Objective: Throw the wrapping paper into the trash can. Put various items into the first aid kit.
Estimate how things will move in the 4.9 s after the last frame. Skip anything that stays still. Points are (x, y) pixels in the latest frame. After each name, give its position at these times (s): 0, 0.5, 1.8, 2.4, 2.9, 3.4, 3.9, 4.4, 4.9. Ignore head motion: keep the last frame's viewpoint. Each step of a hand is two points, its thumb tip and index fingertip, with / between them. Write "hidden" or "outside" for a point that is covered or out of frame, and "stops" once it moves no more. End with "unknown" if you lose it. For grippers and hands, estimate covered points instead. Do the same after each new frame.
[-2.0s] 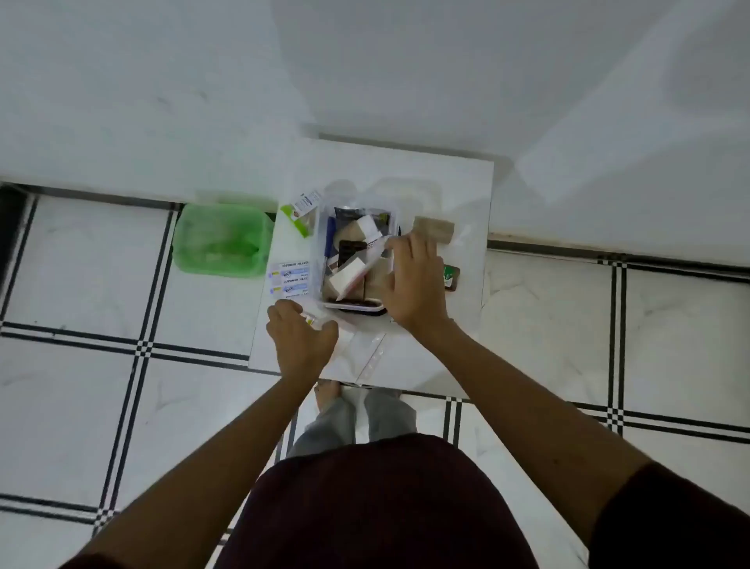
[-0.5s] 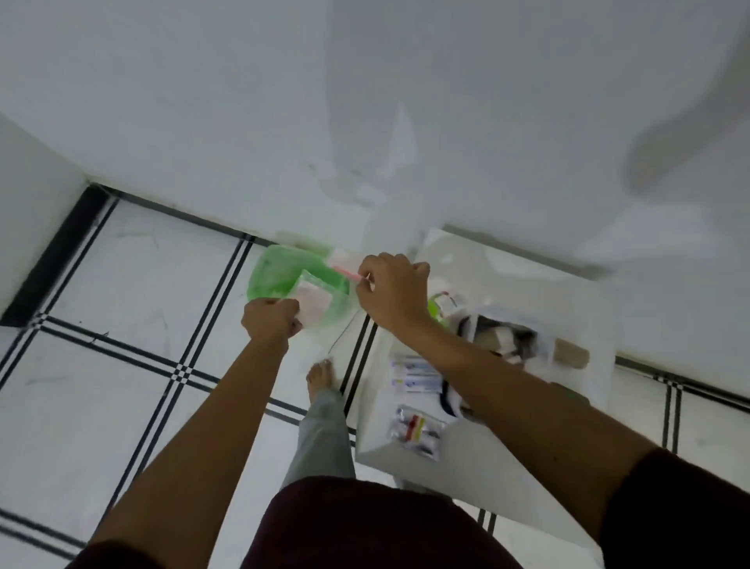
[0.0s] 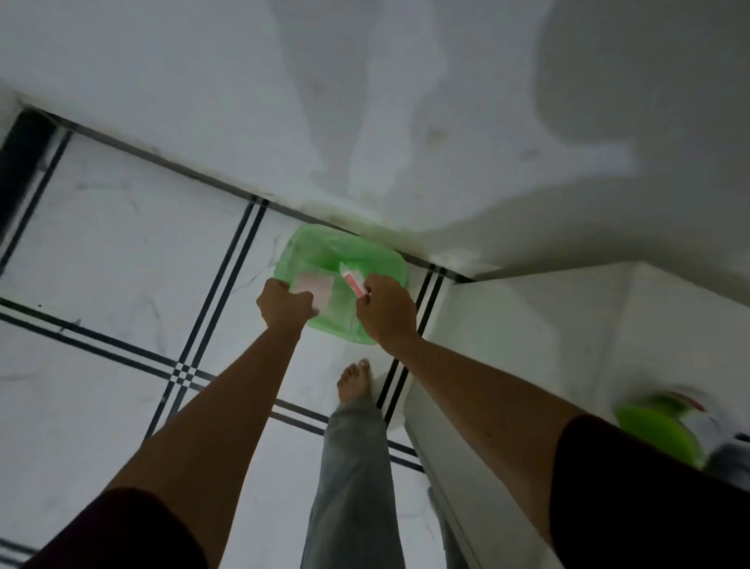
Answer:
white bottle with green cap: (674, 428) (674, 428) (674, 428) (674, 428) (685, 423) outside outside outside outside
left hand: (313, 306)/(292, 290) (318, 303)/(311, 301) outside outside (710, 464)/(677, 414) outside outside outside outside
right hand: (370, 296)/(369, 297) (361, 325)/(362, 317) outside outside outside outside outside outside outside

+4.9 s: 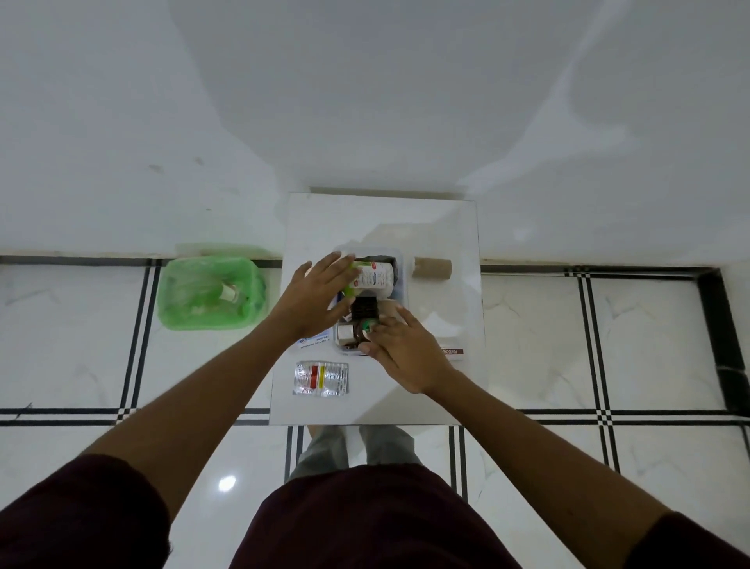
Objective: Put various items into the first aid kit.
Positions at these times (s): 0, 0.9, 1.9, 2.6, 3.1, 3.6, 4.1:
blue and white adhesive bandage strips: (315, 339) (313, 328) (354, 319) (374, 345) stops
long white and red ointment box: (451, 352) (422, 356) (392, 296) (372, 300) (359, 309) (367, 307) (367, 307)
left hand: (352, 298)/(356, 268) (310, 341)/(302, 314) (339, 318)/(348, 308) (379, 353)/(374, 343) (358, 361)/(357, 344) (349, 363)/(352, 347) (357, 350)/(357, 342)
right hand: (363, 340)/(367, 339) (434, 364)/(427, 344) (399, 307)/(394, 282) (376, 307)/(371, 285) (368, 313)/(372, 302) (381, 341)/(390, 339) (379, 325)/(384, 324)

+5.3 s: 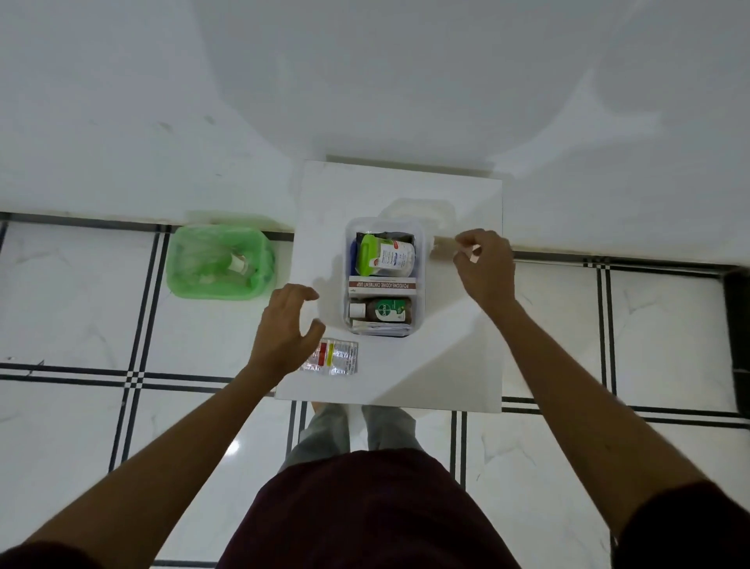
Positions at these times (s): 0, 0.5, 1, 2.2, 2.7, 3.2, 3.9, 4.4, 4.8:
long white and red ointment box: (382, 285) (382, 285) (382, 285) (382, 285) (401, 288) (383, 291) hidden hidden hidden
silver blister pack with red and yellow stripe: (332, 355) (334, 351) (329, 351) (365, 260) (373, 263) (387, 268) (386, 284) (368, 276) (368, 276)
tan bandage roll: (451, 249) (443, 246) (451, 246) (398, 308) (396, 311) (389, 310) stops
clear plastic first aid box: (384, 277) (384, 277) (384, 277) (384, 277) (384, 277) (384, 277) (384, 277) (362, 269) (367, 271)
black lid with first aid label: (383, 338) (383, 338) (383, 338) (383, 338) (383, 338) (383, 338) (383, 338) (406, 293) (421, 283)
left hand: (320, 318)/(316, 298) (316, 388)/(320, 344) (314, 351)/(322, 343) (355, 264)/(344, 269) (347, 265)/(353, 283) (365, 252)/(357, 265) (352, 284)/(345, 264) (321, 290)/(332, 276) (326, 295)/(332, 275)
right hand: (459, 254)/(456, 242) (446, 267)/(442, 240) (443, 261)/(452, 234) (416, 299)/(414, 283) (408, 289)/(402, 275) (411, 285)/(412, 266) (413, 270)/(422, 253) (406, 302)/(427, 306) (436, 292)/(442, 292)

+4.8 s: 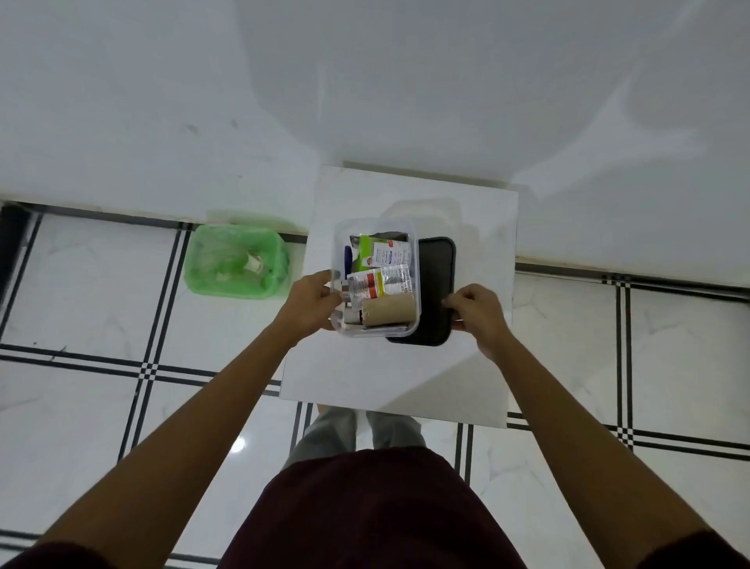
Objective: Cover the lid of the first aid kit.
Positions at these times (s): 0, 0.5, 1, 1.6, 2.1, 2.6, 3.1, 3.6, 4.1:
clear plastic first aid box: (376, 277) (388, 283) (397, 283) (394, 285) (395, 284) (395, 287) (394, 289) (394, 285) (394, 283)
black lid with first aid label: (429, 291) (424, 282) (403, 278) (395, 279) (395, 278) (395, 281) (395, 283) (395, 280) (395, 277)
left hand: (334, 299)/(342, 279) (367, 295)/(369, 288) (365, 276)/(354, 259) (361, 284)/(357, 300) (355, 285)/(354, 300) (357, 287)/(355, 301) (358, 288)/(365, 300) (352, 252)/(352, 273) (352, 240)/(363, 273)
right hand: (445, 301)/(451, 302) (379, 282)/(389, 268) (432, 278)/(444, 274) (432, 276)/(437, 281) (428, 279)/(436, 281) (426, 281)/(434, 284) (429, 283)/(425, 296) (434, 261)/(435, 278) (435, 235)/(421, 258)

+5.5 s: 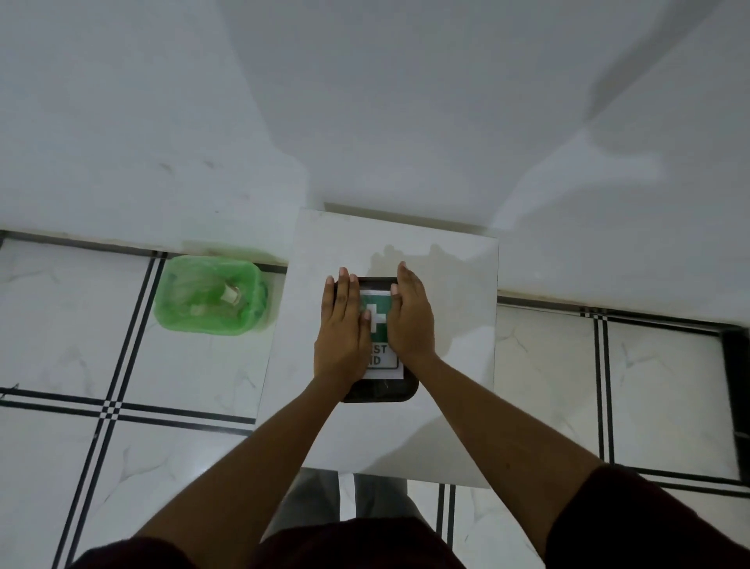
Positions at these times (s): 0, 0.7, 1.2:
left hand: (366, 308)/(351, 273) (349, 329)/(329, 298) (348, 330)/(328, 298)
right hand: (398, 287)/(403, 265) (411, 273)/(404, 290) (411, 279)/(407, 287)

